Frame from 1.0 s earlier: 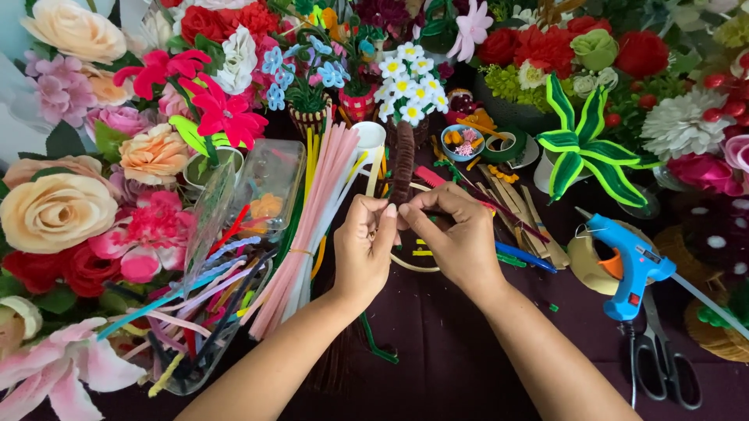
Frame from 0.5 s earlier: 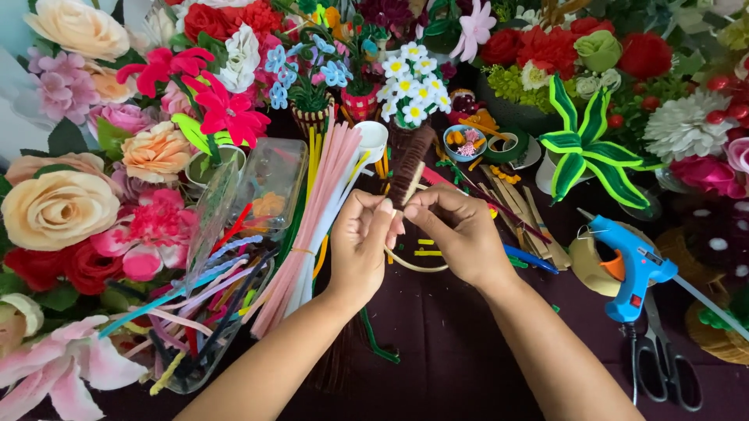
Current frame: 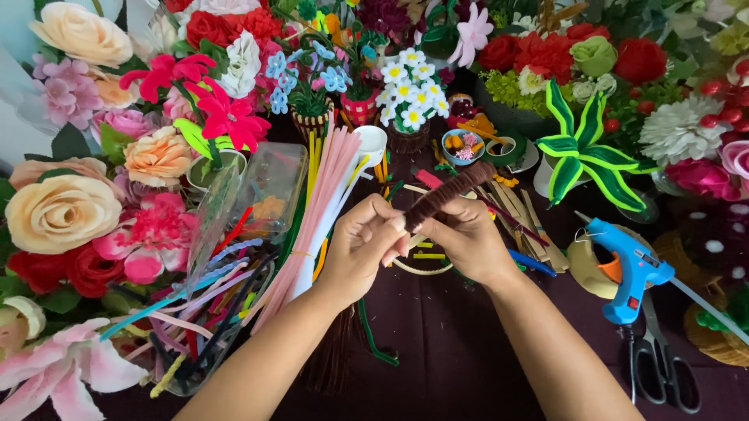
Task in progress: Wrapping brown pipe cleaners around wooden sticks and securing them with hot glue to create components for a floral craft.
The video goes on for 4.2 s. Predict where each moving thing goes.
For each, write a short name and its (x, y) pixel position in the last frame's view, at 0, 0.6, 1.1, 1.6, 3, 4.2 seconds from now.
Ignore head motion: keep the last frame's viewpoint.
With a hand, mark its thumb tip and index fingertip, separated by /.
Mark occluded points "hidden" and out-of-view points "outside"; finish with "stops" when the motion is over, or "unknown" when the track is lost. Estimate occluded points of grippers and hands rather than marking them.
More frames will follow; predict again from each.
curved wooden strip wrapped in brown pipe cleaner: (447, 193) (466, 314) (443, 250) (423, 193) (416, 160) (409, 168)
left hand: (404, 223)/(406, 229) (415, 304)/(410, 318) (402, 257)/(410, 226) (391, 212)/(413, 193) (387, 212)/(390, 172) (357, 188)/(366, 217)
right hand: (409, 223)/(406, 224) (418, 266)/(412, 271) (418, 231)/(417, 239) (407, 206)/(406, 210) (402, 210)/(400, 207) (407, 206)/(408, 200)

